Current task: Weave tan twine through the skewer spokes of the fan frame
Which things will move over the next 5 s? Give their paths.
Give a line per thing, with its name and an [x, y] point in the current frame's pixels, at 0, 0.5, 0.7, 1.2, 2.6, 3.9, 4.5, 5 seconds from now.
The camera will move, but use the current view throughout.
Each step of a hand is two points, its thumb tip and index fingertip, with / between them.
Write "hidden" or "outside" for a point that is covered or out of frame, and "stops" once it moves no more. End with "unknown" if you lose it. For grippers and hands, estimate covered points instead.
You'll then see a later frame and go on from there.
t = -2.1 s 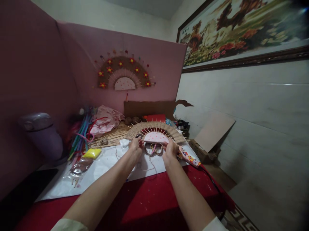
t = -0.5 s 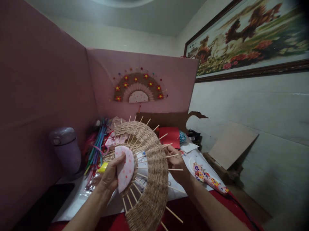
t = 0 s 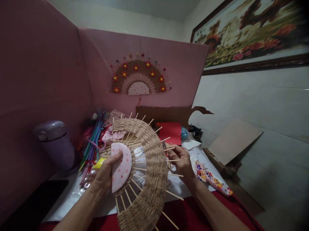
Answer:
woven semicircular fan frame with skewer spokes: [138, 168] [138, 168] [137, 166] [133, 163] [131, 156] [130, 155] [129, 152] [131, 140]
tan twine strand: [168, 164] [169, 166] [169, 166] [170, 165] [168, 176] [166, 176] [167, 178] [169, 172]
left hand: [123, 155]/[124, 154] [125, 155]/[127, 154] [123, 153]/[124, 152] [120, 152]/[121, 151] [117, 150]/[118, 149] [116, 150]/[117, 147] [114, 150]/[116, 146] [119, 138]/[120, 136]
right hand: [168, 150]/[166, 152] [166, 155]/[163, 156] [168, 156]/[164, 155] [172, 154]/[171, 156] [166, 161]/[162, 161] [162, 166]/[158, 164] [162, 166]/[159, 168] [170, 155]/[166, 156]

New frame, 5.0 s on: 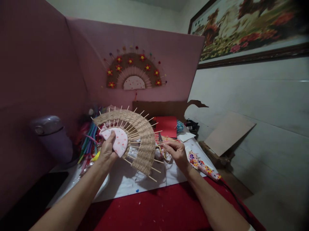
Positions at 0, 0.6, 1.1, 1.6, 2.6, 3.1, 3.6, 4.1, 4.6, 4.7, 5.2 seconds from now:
woven semicircular fan frame with skewer spokes: [127, 133] [126, 125] [125, 126] [126, 125] [122, 124] [122, 124] [125, 124] [123, 120] [120, 119] [120, 120] [122, 123]
tan twine strand: [164, 162] [162, 165] [159, 168] [159, 168] [158, 171] [159, 168] [158, 165] [158, 164] [155, 165] [155, 165] [163, 162]
left hand: [115, 132]/[116, 130] [114, 127]/[114, 126] [113, 129]/[113, 128] [117, 131]/[117, 127] [114, 130]/[114, 126] [112, 130]/[112, 127] [121, 132]/[117, 126] [121, 131]/[126, 125] [121, 131]/[122, 125] [122, 131]/[121, 125] [123, 132]/[124, 127]
right hand: [163, 145]/[160, 147] [164, 149]/[160, 146] [160, 153]/[156, 152] [161, 151]/[157, 150] [159, 158]/[155, 155] [164, 151]/[160, 152] [163, 150]/[159, 149] [161, 150]/[157, 150] [160, 152]/[159, 153] [162, 150]/[162, 150] [164, 144]/[164, 145]

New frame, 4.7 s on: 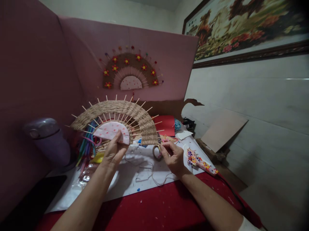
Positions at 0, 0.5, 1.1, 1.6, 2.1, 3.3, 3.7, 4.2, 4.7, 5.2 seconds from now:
woven semicircular fan frame with skewer spokes: [118, 120] [120, 123] [122, 124] [125, 127] [127, 127] [131, 129] [131, 132] [134, 135] [136, 135] [131, 128]
tan twine strand: [155, 164] [163, 160] [164, 160] [163, 159] [163, 160] [161, 152] [161, 150] [161, 148] [161, 145] [163, 150]
left hand: [120, 132]/[120, 126] [122, 132]/[123, 127] [122, 133]/[121, 128] [126, 134]/[125, 129] [128, 135]/[127, 131] [127, 136]/[130, 132] [127, 137]/[128, 132] [127, 138]/[130, 134] [129, 138]/[131, 135] [128, 135]/[130, 131]
right hand: [161, 149]/[161, 149] [163, 143]/[163, 143] [165, 141]/[164, 142] [163, 144]/[160, 143] [163, 145]/[159, 144] [163, 140]/[162, 141] [166, 140]/[164, 139] [166, 138]/[167, 141] [163, 140]/[163, 143] [163, 140]/[164, 139]

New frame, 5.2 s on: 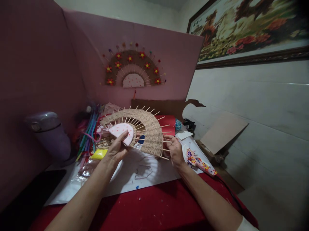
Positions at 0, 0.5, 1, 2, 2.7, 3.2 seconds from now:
woven semicircular fan frame with skewer spokes: [132, 126] [125, 122] [125, 121] [126, 123] [129, 128] [136, 134]
tan twine strand: [163, 149] [159, 150] [159, 150] [160, 148] [159, 146] [164, 140]
left hand: [128, 133]/[131, 129] [124, 130]/[128, 126] [125, 130]/[127, 125] [124, 131]/[126, 126] [121, 130]/[122, 127] [128, 134]/[129, 131]
right hand: [164, 139]/[164, 138] [162, 148]/[162, 146] [160, 146]/[161, 147] [163, 144]/[163, 141] [162, 140]/[162, 144] [169, 135]/[168, 137]

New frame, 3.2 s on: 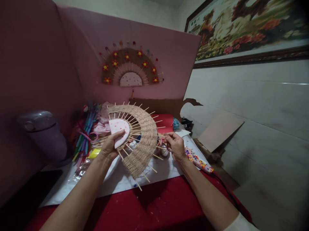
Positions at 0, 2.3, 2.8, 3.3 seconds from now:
woven semicircular fan frame with skewer spokes: [133, 133] [137, 143] [137, 143] hidden
left hand: [125, 133]/[127, 130] [128, 140]/[131, 135] [128, 140]/[131, 137] unknown

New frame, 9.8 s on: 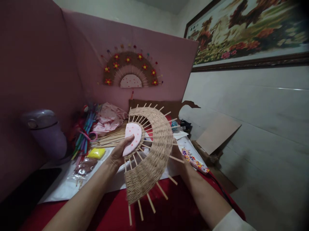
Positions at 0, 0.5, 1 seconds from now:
woven semicircular fan frame with skewer spokes: [146, 146] [147, 120] [150, 118]
left hand: [134, 138]/[139, 139] [137, 120]/[145, 120] [153, 127]/[159, 131]

